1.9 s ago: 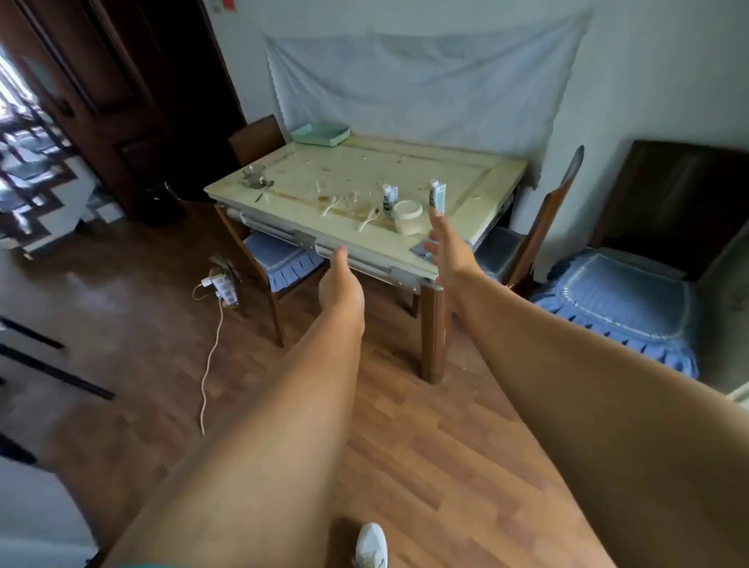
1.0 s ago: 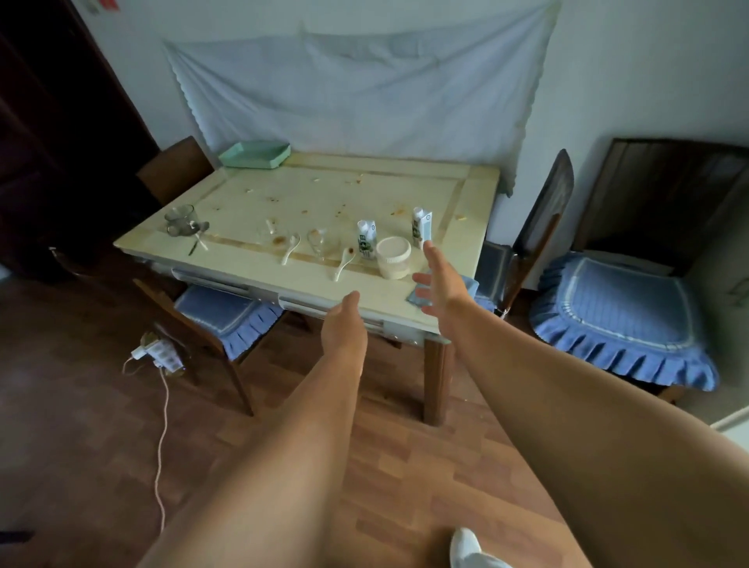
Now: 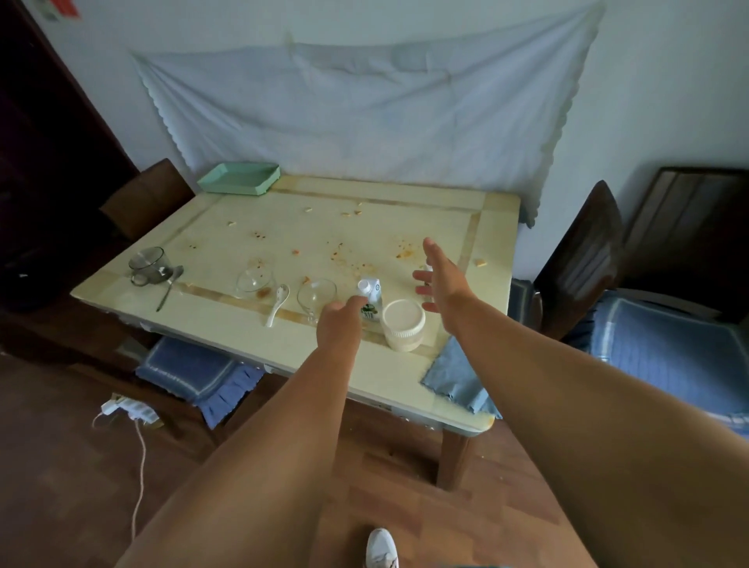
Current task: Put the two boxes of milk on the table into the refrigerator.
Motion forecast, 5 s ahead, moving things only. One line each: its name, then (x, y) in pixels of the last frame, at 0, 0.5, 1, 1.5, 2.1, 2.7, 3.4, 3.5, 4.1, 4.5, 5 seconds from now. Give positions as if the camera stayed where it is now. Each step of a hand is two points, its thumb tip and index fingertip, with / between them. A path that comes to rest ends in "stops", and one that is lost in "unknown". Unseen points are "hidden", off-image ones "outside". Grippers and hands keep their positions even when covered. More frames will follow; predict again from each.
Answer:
white and green milk carton: (370, 300) (370, 300) (370, 300) (378, 296) (383, 266) (425, 251) (523, 348) (548, 374) outside hidden hidden
white and green milk carton: (435, 281) (435, 281) (435, 281) (432, 280) (433, 267) (480, 282) (573, 378) (594, 406) outside hidden hidden
left hand: (360, 299)/(359, 310) (354, 292)/(349, 277) (366, 287)/(364, 259) (370, 292)/(377, 270) (381, 269)/(373, 251) (424, 240)/(417, 230) (539, 326)/(545, 343) (567, 351)/(572, 372) outside unknown
right hand: (427, 241)/(417, 257) (425, 232)/(418, 248) (433, 249)/(441, 249) (432, 266)/(451, 262) (429, 263)/(448, 258) (476, 271)/(494, 268) (590, 354)/(590, 369) (618, 382)/(613, 399) outside unknown

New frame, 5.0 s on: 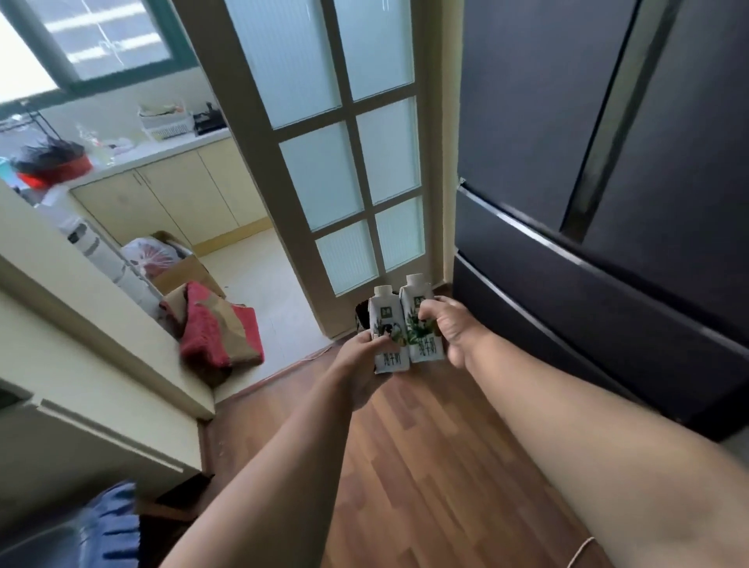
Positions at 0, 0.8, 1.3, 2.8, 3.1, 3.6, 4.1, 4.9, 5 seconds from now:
white and green milk carton: (389, 331) (457, 276) (505, 223) (487, 199) (495, 197) (492, 201) (468, 200) (476, 187) (484, 177)
white and green milk carton: (421, 320) (493, 284) (536, 233) (510, 208) (517, 206) (515, 207) (491, 206) (497, 196) (506, 185)
dark gray refrigerator door: (679, 164) (679, 164) (679, 164) (679, 164) (679, 164) (717, 93) (734, 115) outside outside
left hand: (399, 353)/(404, 333) (483, 301)/(479, 283) (532, 243)/(527, 231) (499, 215)/(499, 209) (508, 211)/(506, 211) (508, 211)/(505, 214) (481, 214)/(480, 211) (483, 204)/(486, 203) (492, 195)/(496, 192)
right hand: (418, 317)/(415, 305) (490, 284)/(492, 271) (531, 232)/(527, 222) (618, 221)/(607, 244) (627, 227)/(611, 250) (607, 235)/(611, 235) (567, 262)/(572, 259) (521, 214)/(531, 216) (521, 198)/(534, 203)

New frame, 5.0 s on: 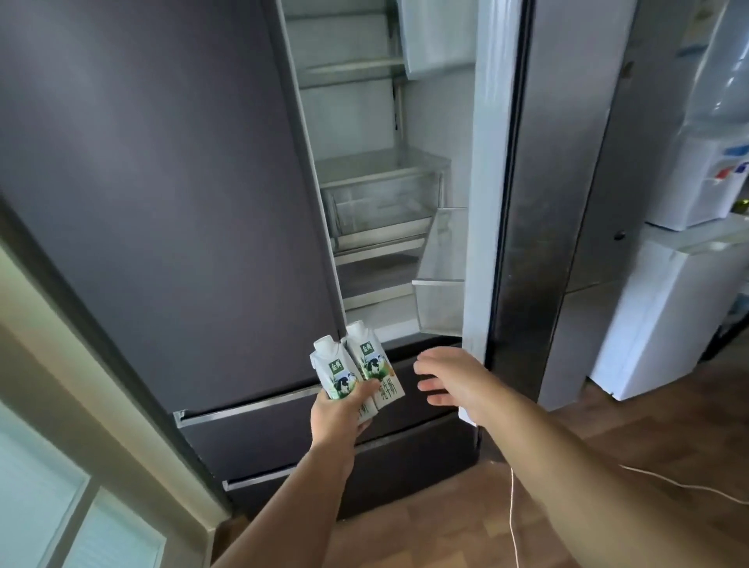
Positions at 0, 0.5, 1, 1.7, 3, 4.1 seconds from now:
white and green milk carton: (339, 377) (349, 281) (380, 212) (357, 143) stops
white and green milk carton: (373, 365) (383, 270) (413, 201) (400, 140) (381, 138) (376, 141)
dark gray refrigerator door: (532, 199) (584, 127) stops
left hand: (378, 384)/(364, 379) (389, 289)/(374, 282) (416, 215)/(401, 214) (357, 144)/(345, 148) (354, 148)/(351, 153) (384, 168)/(367, 156)
right hand: (414, 364)/(415, 358) (399, 271)/(399, 257) (418, 210)/(415, 207) (402, 157)/(400, 145) (385, 149)/(381, 140) (399, 140)/(409, 135)

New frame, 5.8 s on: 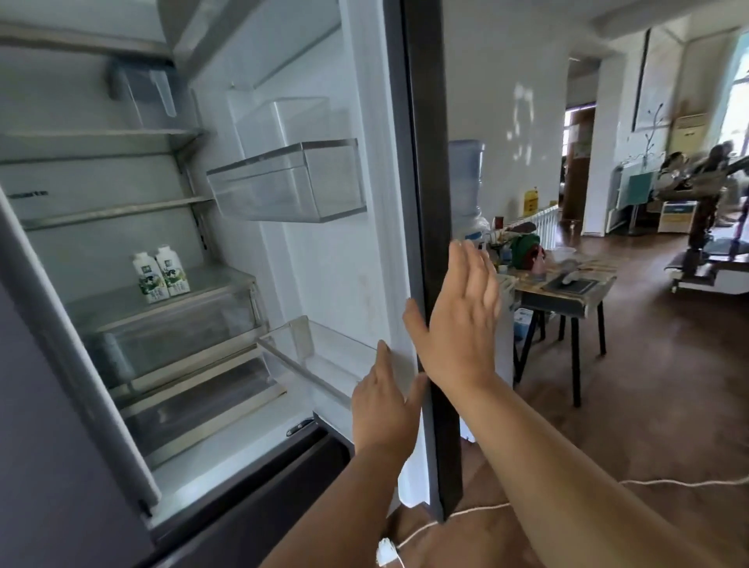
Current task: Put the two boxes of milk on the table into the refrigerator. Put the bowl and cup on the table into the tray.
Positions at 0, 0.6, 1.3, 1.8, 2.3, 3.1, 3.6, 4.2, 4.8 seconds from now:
dark gray refrigerator door: (345, 246) (350, 253) (225, 291) (213, 274) (203, 270) (175, 304) (175, 304) hidden hidden
left hand: (422, 369)/(379, 341) (369, 402)/(340, 359) (232, 465)/(169, 443) (148, 444)/(89, 427) (105, 462)/(90, 413) (43, 515)/(24, 515) outside unknown
right hand: (413, 297)/(457, 246) (382, 339)/(428, 304) (198, 433)/(229, 366) (114, 425)/(116, 373) (106, 415)/(93, 369) (39, 485)/(36, 452) outside unknown

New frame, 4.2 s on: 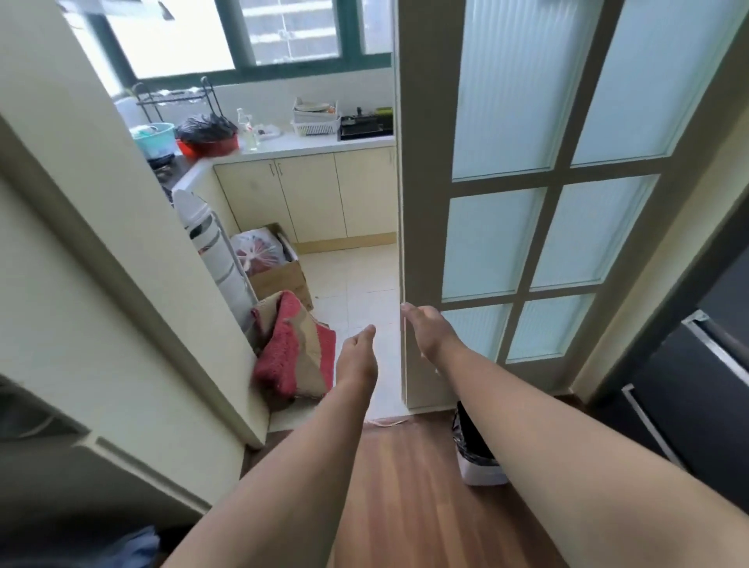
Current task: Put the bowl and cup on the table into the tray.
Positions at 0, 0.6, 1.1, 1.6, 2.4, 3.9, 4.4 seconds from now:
left hand: (371, 325)/(368, 335) (149, 376)/(168, 380) outside unknown
right hand: (405, 301)/(408, 319) (173, 334)/(175, 355) outside outside unknown

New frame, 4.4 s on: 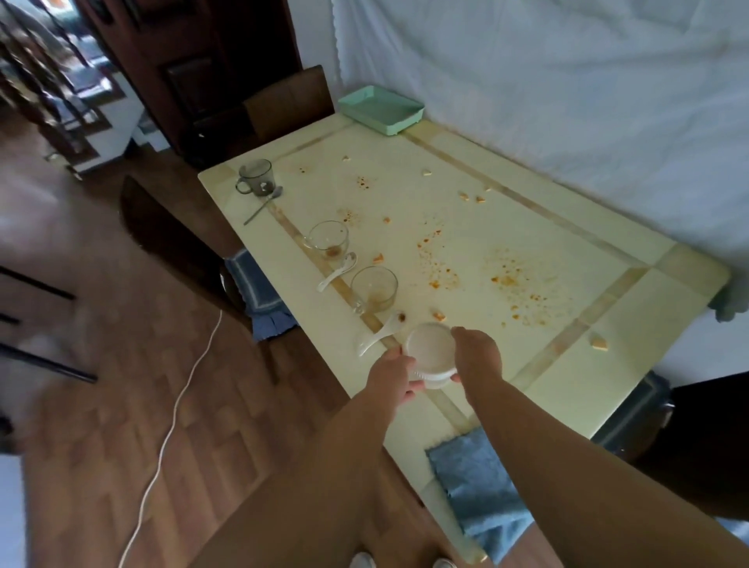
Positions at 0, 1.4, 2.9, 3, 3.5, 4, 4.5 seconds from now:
white lidded plastic jar: (431, 354) (293, 204) (383, 137) (386, 133) (405, 115) (420, 114) (422, 118)
left hand: (411, 360)/(408, 348) (269, 202)/(276, 194) (370, 122)/(377, 123) (373, 122)/(380, 121) (394, 115)/(400, 109) (409, 112)/(416, 103) (404, 109)/(408, 106)
right hand: (456, 330)/(449, 343) (307, 186)/(302, 185) (383, 123)/(392, 128) (384, 117)/(392, 121) (399, 104)/(405, 105) (414, 106)/(417, 102) (414, 106)/(429, 110)

